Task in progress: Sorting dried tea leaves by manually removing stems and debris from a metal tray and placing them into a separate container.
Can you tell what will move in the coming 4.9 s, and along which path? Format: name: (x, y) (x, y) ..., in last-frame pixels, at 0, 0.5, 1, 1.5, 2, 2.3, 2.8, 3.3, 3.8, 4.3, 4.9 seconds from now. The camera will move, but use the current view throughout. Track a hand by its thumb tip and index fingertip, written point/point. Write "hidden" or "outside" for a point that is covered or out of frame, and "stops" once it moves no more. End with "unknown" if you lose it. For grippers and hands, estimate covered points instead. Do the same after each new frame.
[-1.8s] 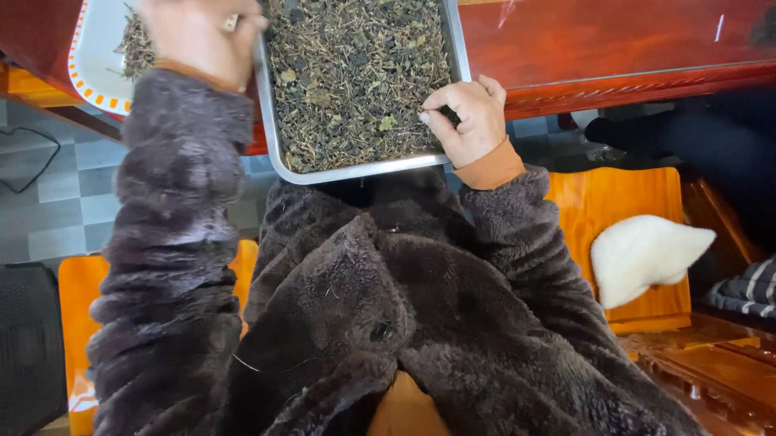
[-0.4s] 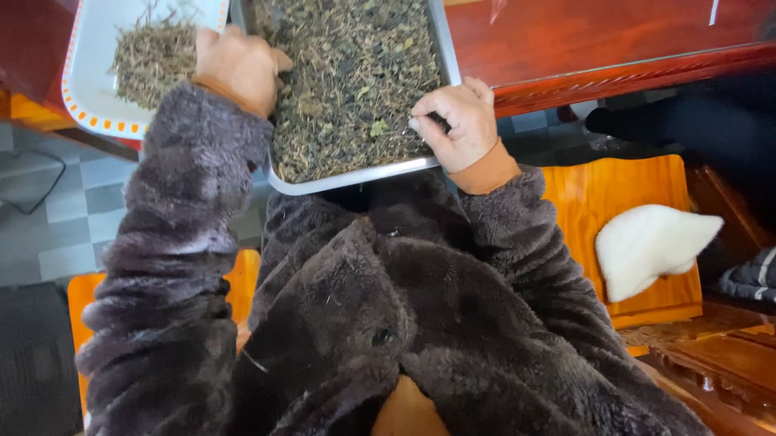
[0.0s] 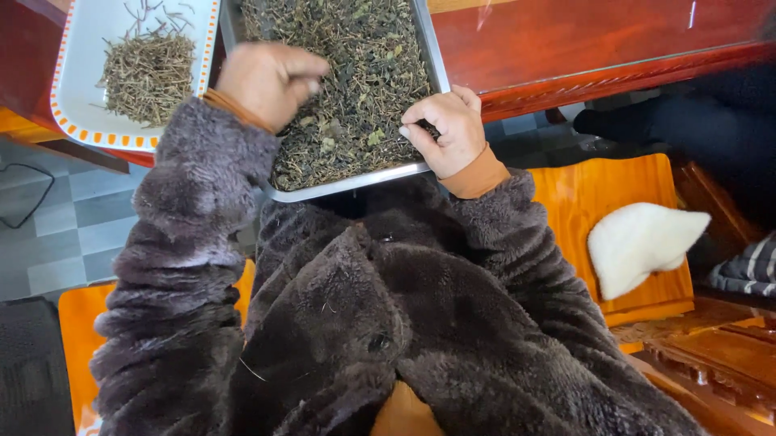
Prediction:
left hand: (313, 74)/(328, 75) (324, 75)/(327, 56) (306, 74)/(309, 77) (308, 102)/(312, 99) (333, 70)/(337, 59) (323, 69)/(320, 70) (305, 58)/(305, 62) (282, 44)/(292, 61) (261, 75)/(279, 70) (317, 73)/(304, 67) (313, 42)/(335, 34)
right hand: (405, 122)/(406, 124) (406, 123)/(409, 125) (424, 97)/(413, 106) (406, 71)/(365, 57) (403, 111)/(385, 108) (399, 88)/(393, 90) (366, 78)/(367, 77) (352, 67)/(359, 80) (328, 68)/(340, 72) (354, 72)/(363, 72) (331, 56)/(335, 54)

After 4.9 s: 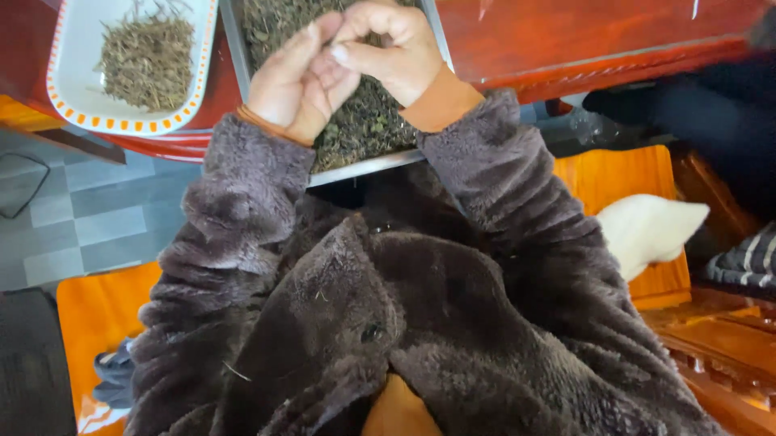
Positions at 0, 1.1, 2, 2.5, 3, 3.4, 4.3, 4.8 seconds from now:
thin dried tea stem: hidden (353, 62) (335, 63) (352, 48) (345, 63) (351, 53) (359, 79) (355, 75)
left hand: (316, 31)/(338, 23) (318, 59)/(325, 47) (341, 59)/(337, 71) (359, 81)/(350, 64) (356, 69)/(327, 96) (359, 85)/(349, 58) (370, 107)/(365, 85) (360, 82)/(357, 107)
right hand: (334, 45)/(338, 43) (356, 53)/(350, 52) (336, 56)/(336, 56) (355, 35)/(357, 41) (350, 46)/(352, 61) (356, 39)/(358, 50) (361, 63)/(364, 73) (357, 65)/(360, 75)

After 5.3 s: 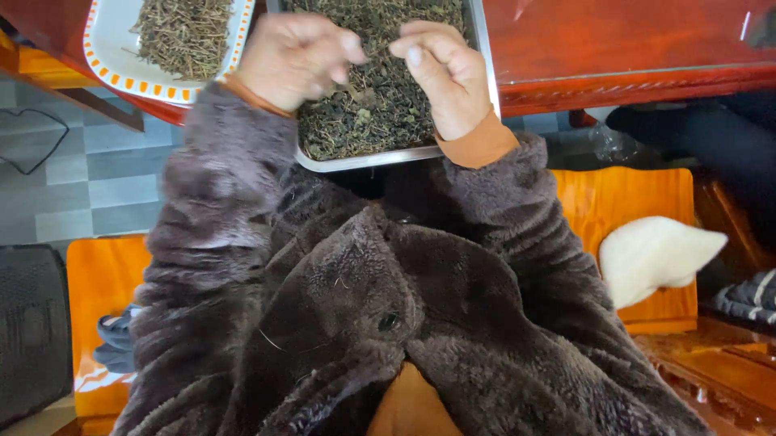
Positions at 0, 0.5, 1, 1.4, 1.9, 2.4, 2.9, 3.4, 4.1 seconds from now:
thin dried tea stem: hidden hidden hidden hidden hidden (331, 66) (322, 50) hidden hidden
left hand: (351, 39)/(354, 55) (253, 23)/(254, 23) unknown
right hand: (413, 51)/(395, 46) (432, 63)/(418, 61) (434, 79)/(427, 74) (434, 82)/(426, 76) (419, 82)/(415, 79) (333, 65)/(337, 68) (329, 59)/(344, 69) (341, 53)/(344, 55) (374, 38)/(369, 48)

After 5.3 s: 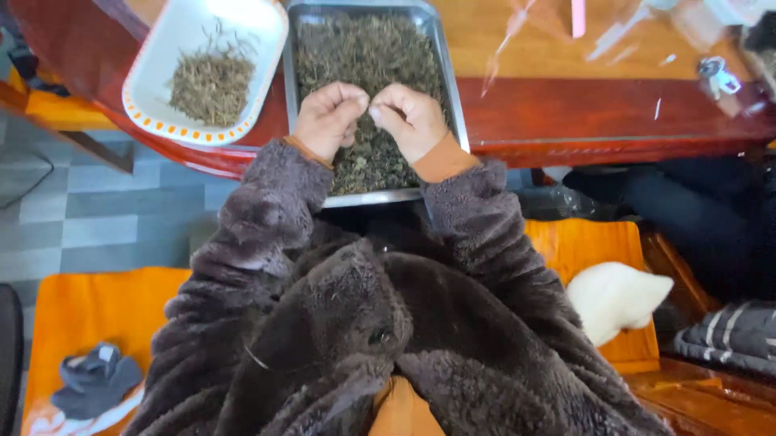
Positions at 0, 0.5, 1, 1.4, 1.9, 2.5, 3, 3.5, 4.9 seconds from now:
left hand: (364, 96)/(362, 102) (285, 70)/(289, 81) (241, 51)/(205, 22) (330, 93)/(320, 92) (362, 124)/(345, 120) (357, 127)/(355, 128) (362, 92)/(357, 95) (348, 80)/(350, 78) (363, 86)/(357, 92)
right hand: (373, 108)/(375, 113) (429, 108)/(435, 93) (430, 131)/(428, 107) (436, 135)/(430, 107) (438, 130)/(431, 105) (424, 121)/(418, 118) (417, 108)/(411, 105) (386, 109)/(388, 116) (412, 122)/(413, 116)

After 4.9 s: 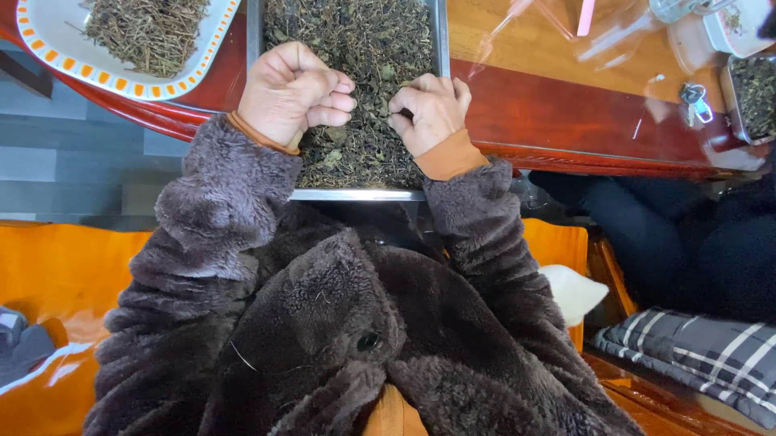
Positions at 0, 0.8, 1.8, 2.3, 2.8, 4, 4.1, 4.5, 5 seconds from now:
left hand: (340, 73)/(332, 79) (317, 65)/(330, 58) (319, 69)/(328, 59) (331, 83)/(337, 73) (362, 102)/(360, 97) (321, 70)/(325, 74) (312, 65)/(317, 67) (299, 65)/(313, 55) (323, 78)/(328, 69)
right hand: (392, 116)/(394, 111) (389, 109)/(387, 101) (352, 108)/(351, 107) (362, 93)/(362, 95) (373, 96)/(373, 99) (420, 79)/(418, 78) (419, 87)/(418, 88) (388, 80)/(392, 78) (396, 75)/(398, 82)

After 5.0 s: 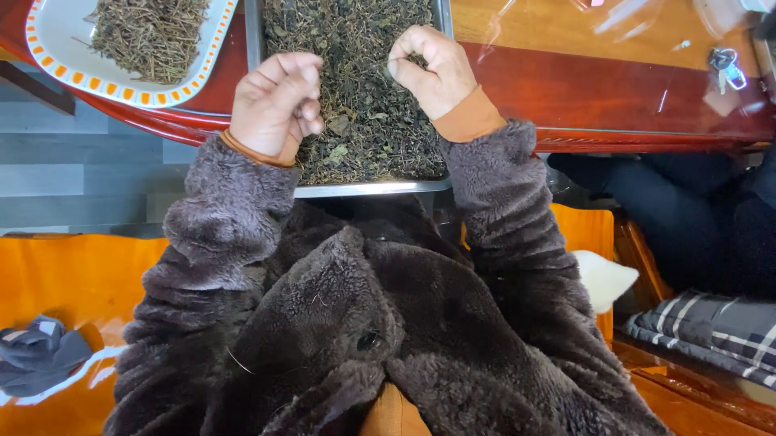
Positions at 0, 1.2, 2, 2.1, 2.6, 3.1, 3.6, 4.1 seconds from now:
left hand: (317, 72)/(321, 62) (348, 88)/(340, 99) (251, 29)/(250, 22) (259, 33)/(260, 19) (333, 44)/(342, 34) (285, 40)/(302, 22) (286, 59)/(296, 34) (341, 91)/(348, 74)
right hand: (392, 63)/(395, 71) (354, 88)/(359, 90) (417, 95)/(419, 90) (416, 98)/(417, 86) (413, 108)/(409, 91) (388, 98)/(389, 105) (326, 103)/(335, 100) (364, 86)/(362, 80)

